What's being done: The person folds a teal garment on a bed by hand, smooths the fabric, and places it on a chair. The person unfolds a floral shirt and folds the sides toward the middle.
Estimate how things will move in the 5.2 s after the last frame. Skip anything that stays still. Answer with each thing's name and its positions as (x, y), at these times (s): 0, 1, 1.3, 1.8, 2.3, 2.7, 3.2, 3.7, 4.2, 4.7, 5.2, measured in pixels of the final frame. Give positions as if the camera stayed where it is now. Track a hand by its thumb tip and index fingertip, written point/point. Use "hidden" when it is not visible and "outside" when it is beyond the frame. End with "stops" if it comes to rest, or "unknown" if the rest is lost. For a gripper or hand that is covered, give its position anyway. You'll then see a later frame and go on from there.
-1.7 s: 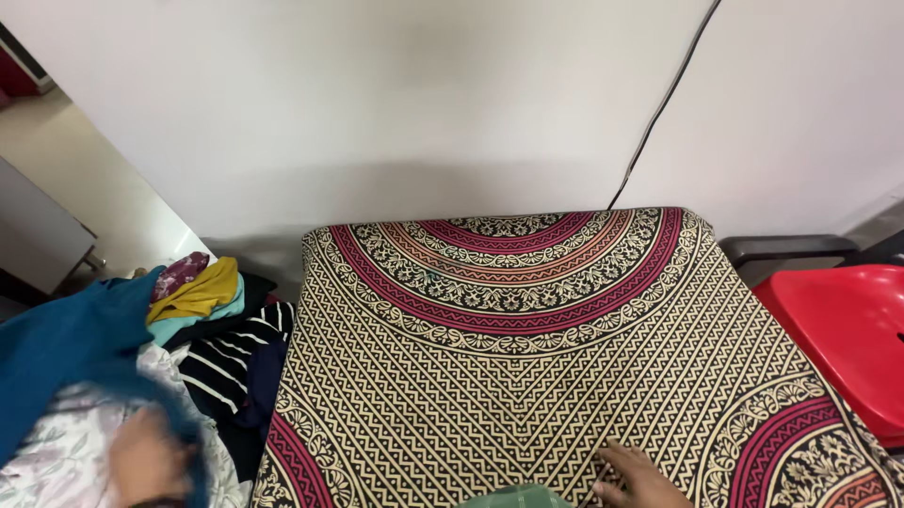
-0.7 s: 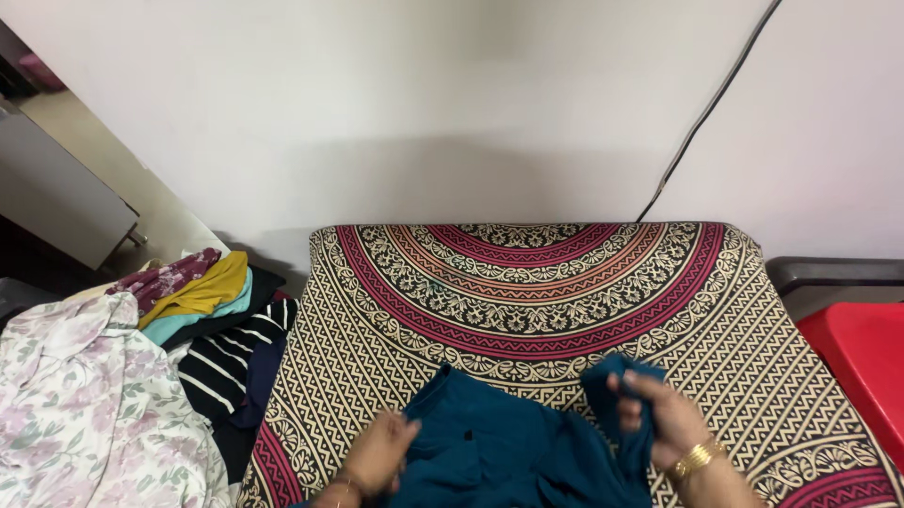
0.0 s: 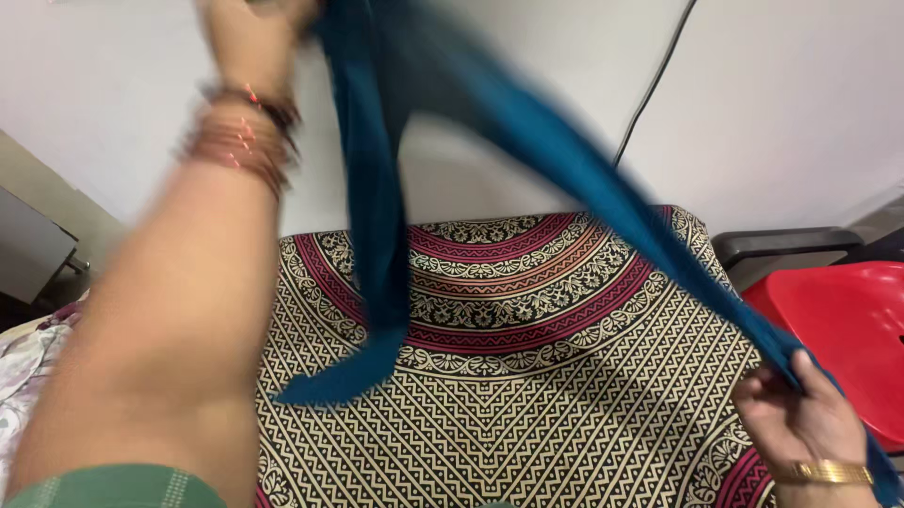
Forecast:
teal leggings: (473, 85) (443, 310) (456, 310) (450, 326) (442, 330) (449, 349) (426, 330) (454, 345) (466, 359) (473, 349) (485, 349)
left hand: (314, 3)/outside (299, 352)/(301, 357) (293, 362)/(296, 367) (282, 380)/(271, 367) (291, 386)/(281, 381) (310, 337)/(311, 357) (342, 280)/(329, 268) (346, 353)/(349, 342) (385, 302)/(356, 297) (342, 291)/(337, 274) (315, 425)/(297, 395)
right hand: (811, 360)/(794, 354) (735, 291)/(713, 285) (601, 320)/(597, 320) (570, 366)/(596, 361) (574, 391)/(584, 378) (550, 388)/(561, 368) (445, 223)/(453, 216) (570, 323)/(581, 311) (442, 303)/(457, 262) (507, 238)/(512, 230) (697, 369)/(694, 375)

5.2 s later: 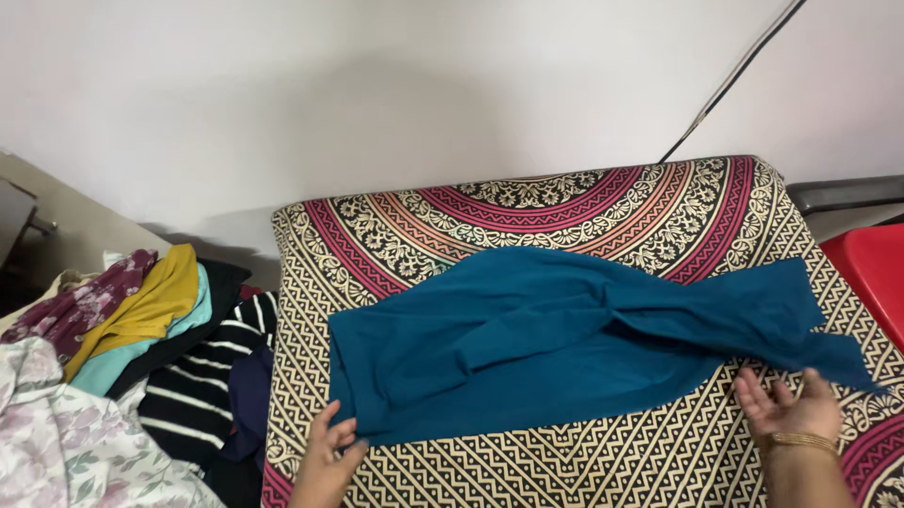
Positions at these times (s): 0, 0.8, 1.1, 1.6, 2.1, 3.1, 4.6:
teal leggings: (551, 346) (552, 347) (556, 356) (538, 369) (541, 364) (544, 344) (528, 312)
left hand: (366, 439)/(339, 401) (346, 430)/(320, 398) (343, 457)/(317, 419) (351, 384)/(338, 394) (367, 395)/(351, 394) (324, 292)/(377, 301) (338, 339)/(326, 341)
right hand: (801, 367)/(788, 369) (679, 369)/(672, 358) (687, 398)/(683, 386) (533, 312)/(530, 287) (498, 295)/(502, 277) (371, 372)/(368, 355) (410, 353)/(402, 325)

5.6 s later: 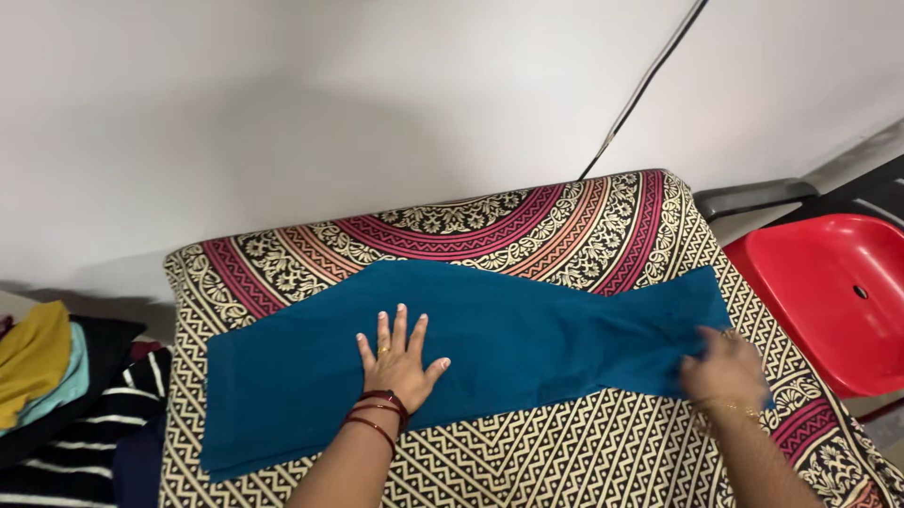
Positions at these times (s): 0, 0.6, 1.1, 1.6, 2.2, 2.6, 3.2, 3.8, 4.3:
left hand: (445, 360)/(423, 316) (443, 376)/(434, 328) (441, 383)/(432, 335) (457, 433)/(459, 372) (474, 377)/(467, 328) (479, 381)/(470, 325) (478, 400)/(472, 379) (474, 393)/(472, 385) (488, 410)/(481, 391)
right hand: (683, 360)/(705, 335) (715, 314)/(709, 333) (726, 290)/(715, 288) (750, 335)/(779, 316) (513, 304)/(527, 279) (694, 275)/(688, 277) (720, 312)/(725, 307) (767, 328)/(761, 321) (781, 326)/(794, 308)

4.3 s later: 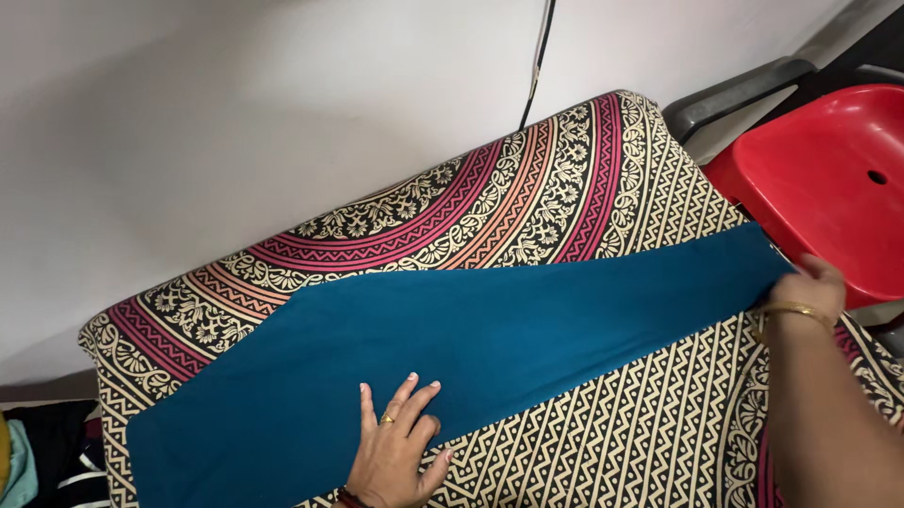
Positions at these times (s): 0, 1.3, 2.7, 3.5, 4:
teal leggings: (452, 349) (439, 358) (421, 353) (471, 344) (359, 380)
left hand: (445, 453)/(434, 431) (350, 293)/(327, 267) (284, 436)/(219, 419) (468, 372)/(450, 321) (252, 378)/(322, 357)
right hand: (786, 273)/(799, 249) (712, 242)/(726, 217) (450, 376)/(457, 320) (728, 281)/(784, 277) (434, 345)/(468, 299)

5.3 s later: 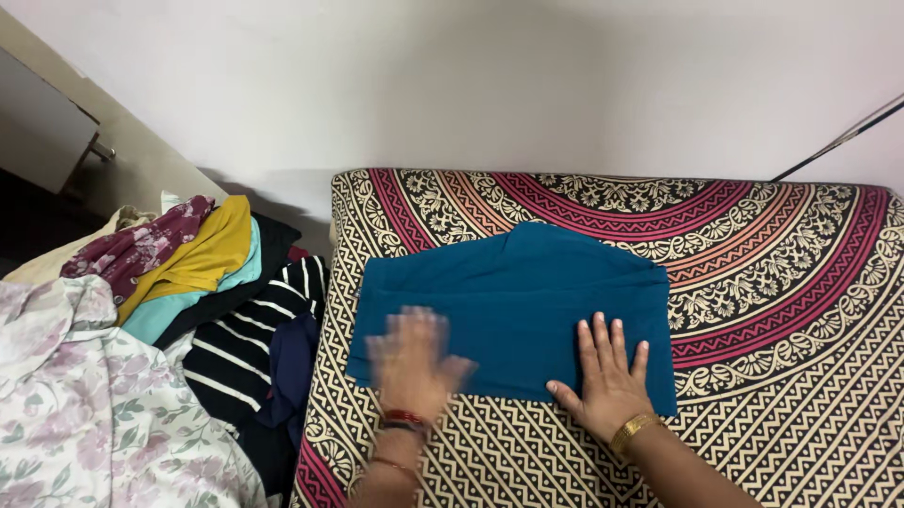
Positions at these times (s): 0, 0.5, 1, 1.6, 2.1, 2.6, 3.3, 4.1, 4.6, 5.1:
teal leggings: (516, 317) (516, 317) (516, 317) (516, 317) (516, 317) (516, 317) (497, 311) (420, 296) stops
left hand: (468, 362)/(424, 314) (409, 334)/(381, 294) (451, 285)/(432, 246) (628, 288)/(604, 275) (674, 255)/(672, 243) (457, 296)/(438, 246) (507, 395)/(490, 335) (448, 390)/(448, 382) (408, 282)/(386, 245) (434, 268)/(413, 229)
right hand: (550, 383)/(582, 319) (577, 379)/(612, 322) (609, 300)/(639, 264) (626, 338)/(671, 301) (634, 365)/(652, 329) (575, 308)/(589, 258) (645, 358)/(656, 341) (430, 342)/(416, 305) (442, 333)/(455, 281) (435, 297)/(456, 239)

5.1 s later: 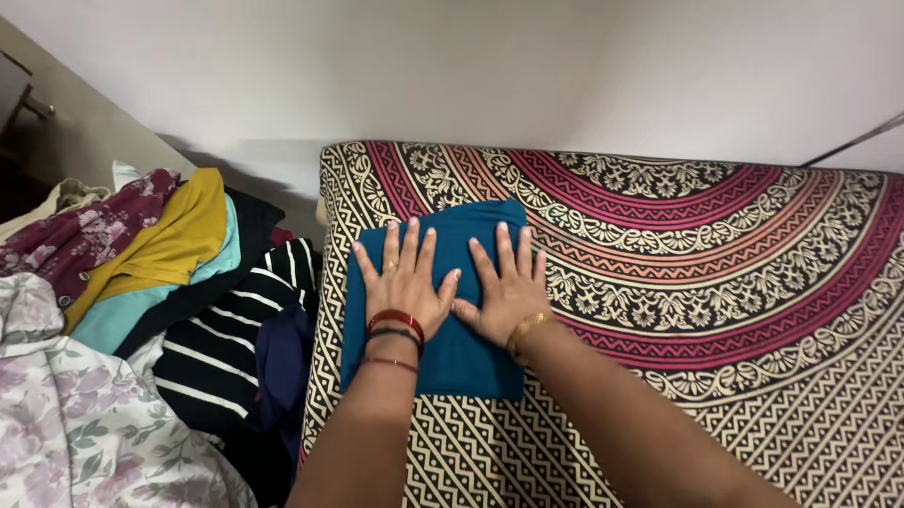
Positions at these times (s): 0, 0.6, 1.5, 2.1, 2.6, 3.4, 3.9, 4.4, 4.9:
teal leggings: (438, 303) (482, 329) (554, 279) (554, 279) (569, 292) (787, 411) outside outside outside
left hand: (455, 273)/(431, 228) (437, 342)/(470, 309) (564, 314)/(557, 266) (533, 301)/(513, 247) (498, 357)/(496, 347) (669, 474)/(649, 412) unknown
right hand: (456, 304)/(478, 239) (524, 339)/(506, 289) (561, 326)/(563, 279) (588, 285)/(633, 244) (584, 408)/(607, 369) (896, 451)/(864, 405) outside outside (771, 455)/(760, 422)

